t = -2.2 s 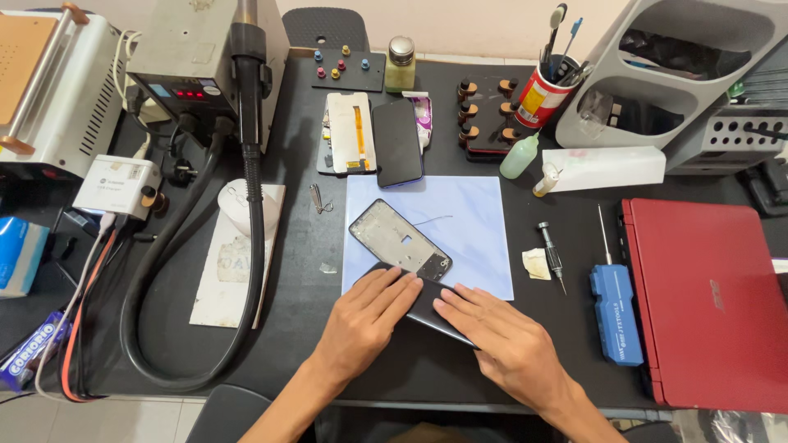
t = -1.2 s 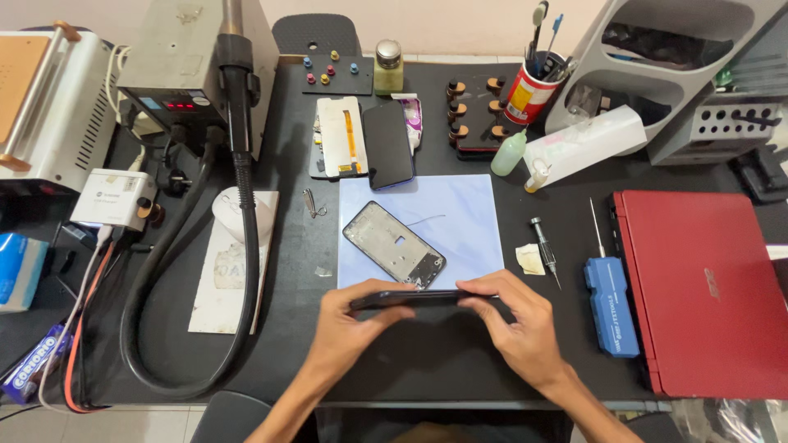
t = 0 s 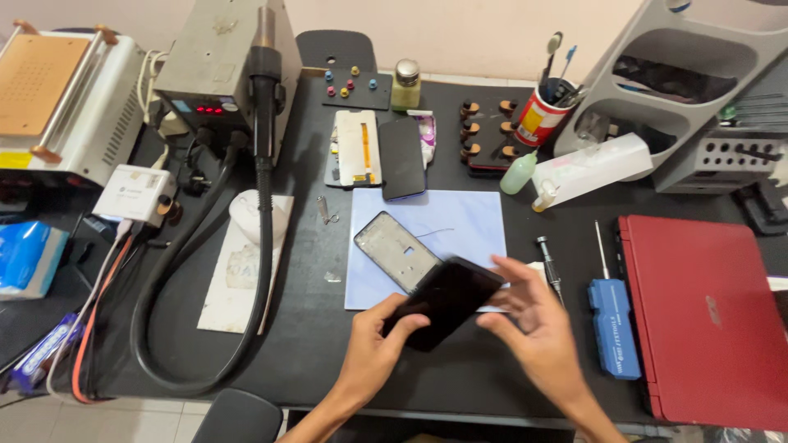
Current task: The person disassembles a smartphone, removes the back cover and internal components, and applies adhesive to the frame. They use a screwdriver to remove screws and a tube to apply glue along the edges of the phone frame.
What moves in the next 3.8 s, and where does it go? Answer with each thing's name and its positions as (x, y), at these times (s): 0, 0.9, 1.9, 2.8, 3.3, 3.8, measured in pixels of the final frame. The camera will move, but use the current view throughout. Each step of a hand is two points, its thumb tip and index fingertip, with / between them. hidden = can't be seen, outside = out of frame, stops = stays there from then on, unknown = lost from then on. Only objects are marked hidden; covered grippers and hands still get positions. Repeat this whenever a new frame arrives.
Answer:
black smartphone: (443, 303) (336, 149) (300, 132) stops
phone frame with silver plate: (400, 251) (400, 251) (400, 251) (408, 252) (452, 245) (451, 246)
white and purple glue tube: (426, 137) (426, 137) (426, 137) (426, 137) (426, 137) (452, 138)
left hand: (422, 319)/(423, 313) (341, 269)/(354, 251) (353, 262)/(364, 256) (363, 253)/(364, 254) (422, 122)/(432, 98) (437, 126)/(451, 111)
right hand: (480, 317)/(490, 269) (356, 157)/(357, 160) (297, 146)/(309, 118) (431, 294)/(437, 235) (470, 279)/(487, 234) (475, 270)/(488, 233)

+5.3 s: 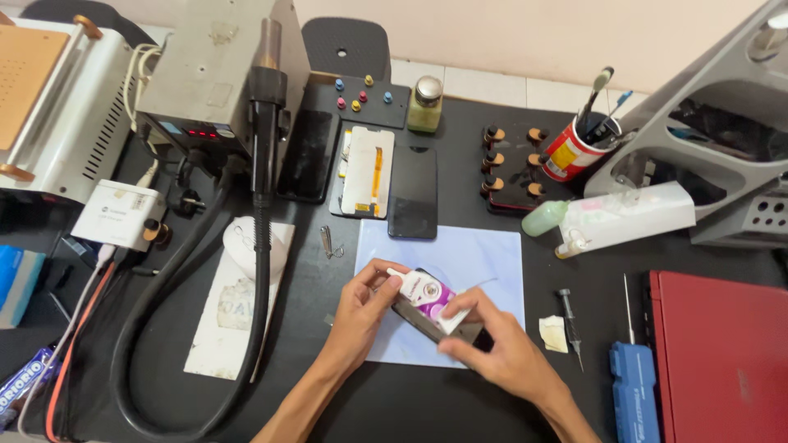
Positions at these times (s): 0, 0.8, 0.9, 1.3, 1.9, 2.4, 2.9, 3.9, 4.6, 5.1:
white and purple glue tube: (430, 298) (448, 302) (449, 300) (453, 299) (442, 308) (444, 316) (447, 307) (490, 280) (459, 298) (445, 307)
small white tube cap: (394, 273) (417, 296) (416, 296) (413, 297) (410, 303) (408, 309) (410, 301) (339, 256) stops
left hand: (399, 282)/(409, 278) (424, 306)/(427, 297) (424, 309)/(427, 300) (422, 305)/(424, 291) (412, 295)/(408, 308) (392, 289)/(386, 322) (418, 304)/(411, 311) (348, 258)/(339, 259) (418, 306)/(418, 290) (409, 301)/(405, 293)
right hand: (444, 341)/(450, 318) (454, 312)/(443, 291) (459, 310)/(447, 295) (456, 310)/(458, 303) (448, 321)/(449, 315) (478, 327)/(448, 297) (465, 319)/(448, 292) (489, 294)/(484, 264) (473, 313)/(458, 282) (478, 328)/(445, 297)

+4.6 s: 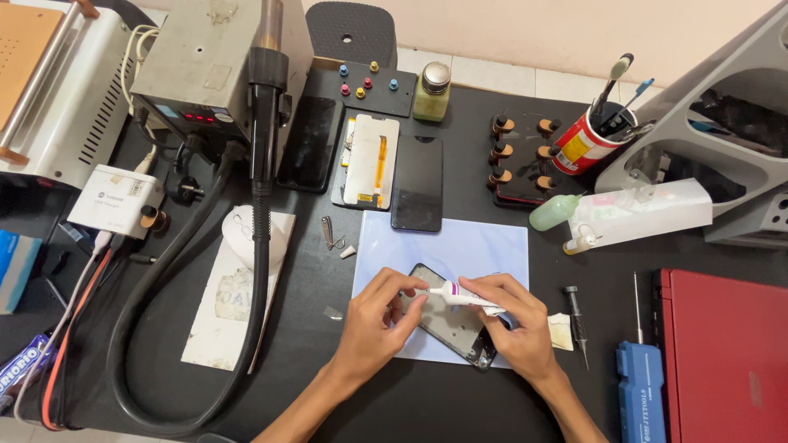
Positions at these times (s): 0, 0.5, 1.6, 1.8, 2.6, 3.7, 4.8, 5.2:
phone frame with silver plate: (451, 320) (451, 320) (451, 320) (451, 320) (451, 320) (451, 320) (446, 327) (427, 383)
white and purple glue tube: (465, 295) (450, 304) (467, 302) (469, 301) (498, 275) (495, 271) (539, 246) (539, 250)
left hand: (423, 303)/(423, 287) (414, 297)/(410, 290) (414, 302)/(418, 303) (414, 301)/(418, 305) (401, 293)/(418, 298) (425, 342)/(416, 257) (389, 333)/(422, 277) (371, 329)/(468, 337)
right hand: (479, 312)/(465, 279) (483, 327)/(451, 294) (469, 313)/(461, 286) (472, 312)/(463, 285) (500, 290)/(491, 263) (500, 286)/(490, 265) (552, 257)/(535, 251) (551, 260)/(536, 250)

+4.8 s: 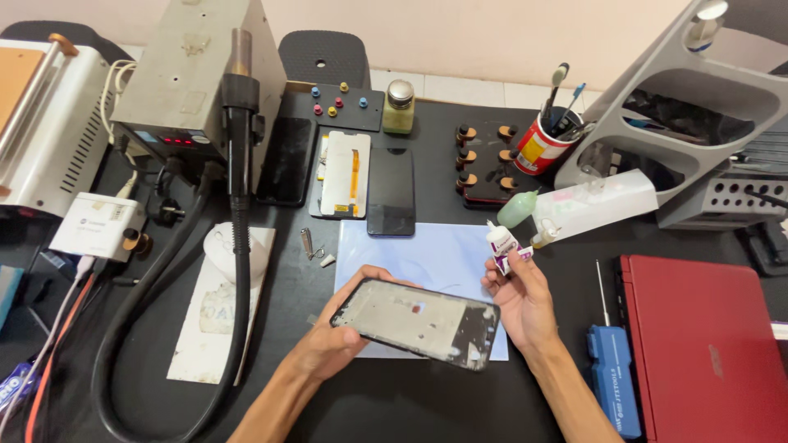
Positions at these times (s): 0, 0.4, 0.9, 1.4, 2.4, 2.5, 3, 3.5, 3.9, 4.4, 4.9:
phone frame with silver plate: (415, 324) (402, 380) (391, 391) (404, 400) (415, 413) (416, 414) (436, 412) (443, 407) (448, 411) (444, 415) (443, 417)
white and purple glue tube: (506, 245) (506, 248) (504, 251) (496, 255) (493, 255) (493, 255) (451, 271) (453, 262) stops
left hand: (360, 333)/(393, 280) (345, 332)/(441, 334) (334, 333)/(431, 374) (336, 368)/(439, 395) (356, 385)/(443, 405) (354, 391)/(443, 406) (374, 398)/(461, 391) (411, 381)/(470, 379) (422, 387)/(469, 383) (424, 383)/(468, 376) (422, 385)/(462, 380)
right hand: (519, 254)/(503, 250) (518, 257)/(504, 249) (515, 259)/(501, 252) (507, 263)/(494, 256) (505, 264)/(492, 256) (502, 265)/(490, 257) (453, 286)/(469, 259) (446, 361)/(445, 339) (447, 367)/(448, 349) (441, 366)/(448, 350) (436, 366)/(446, 352)

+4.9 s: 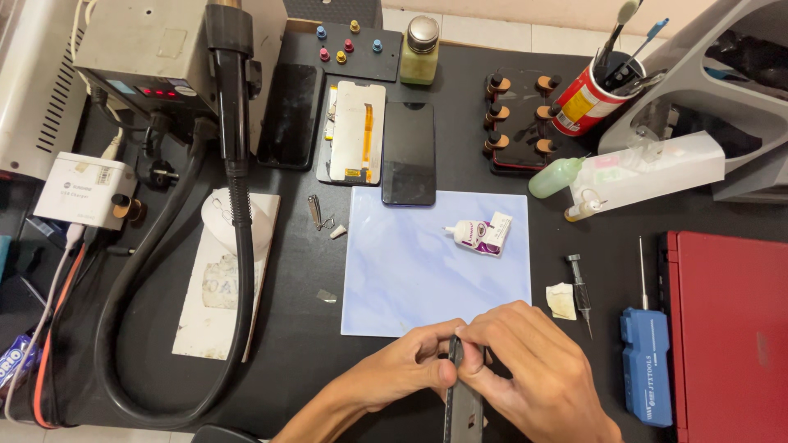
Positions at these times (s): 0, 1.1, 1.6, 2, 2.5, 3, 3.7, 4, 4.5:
phone frame with silver plate: (464, 401) (464, 397) (441, 392) (439, 394) (458, 402) (454, 399) (457, 397) (458, 399) (448, 394)
left hand: (443, 369)/(482, 358) (428, 353)/(484, 355) (394, 326)/(486, 388) (394, 324)/(486, 394) (425, 356)/(489, 373) (428, 349)/(485, 377) (444, 341)/(490, 374) (450, 343)/(484, 374) (428, 325)/(486, 373)
right hand: (458, 348)/(471, 335) (470, 347)/(482, 338) (574, 333)/(573, 357) (530, 319)/(515, 290) (469, 360)/(475, 334) (481, 357)/(476, 332) (480, 350)/(488, 332) (479, 348)/(489, 329) (513, 329)/(507, 311)

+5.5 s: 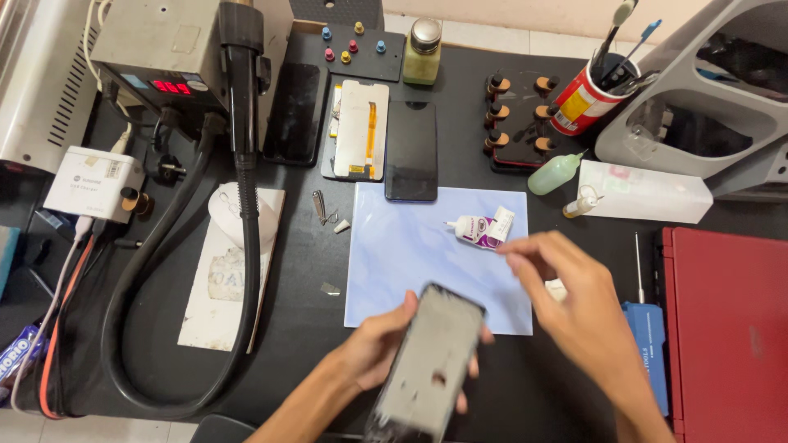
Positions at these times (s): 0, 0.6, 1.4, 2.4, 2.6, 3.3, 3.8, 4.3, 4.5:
phone frame with silver plate: (427, 367) (437, 372) (422, 349) (404, 329) (414, 343) (427, 366) (443, 371) (442, 370) (437, 365)
white and purple glue tube: (481, 229) (481, 229) (483, 233) (484, 225) (522, 196) (523, 213) (523, 210) (535, 208) (552, 204)
left hand: (407, 288)/(480, 332) (429, 303)/(477, 336) (407, 272)/(463, 298) (385, 249)/(470, 290) (406, 250)/(486, 309) (431, 290)/(469, 349) (444, 283)/(484, 320) (444, 282)/(485, 322) (441, 279)/(484, 337)
right hand: (512, 268)/(506, 254) (455, 307)/(455, 293) (505, 245)/(503, 223) (510, 243)/(508, 233) (550, 213)/(549, 212) (552, 221)/(547, 232) (544, 225)/(544, 227) (574, 226)/(562, 223) (597, 230)/(581, 222)

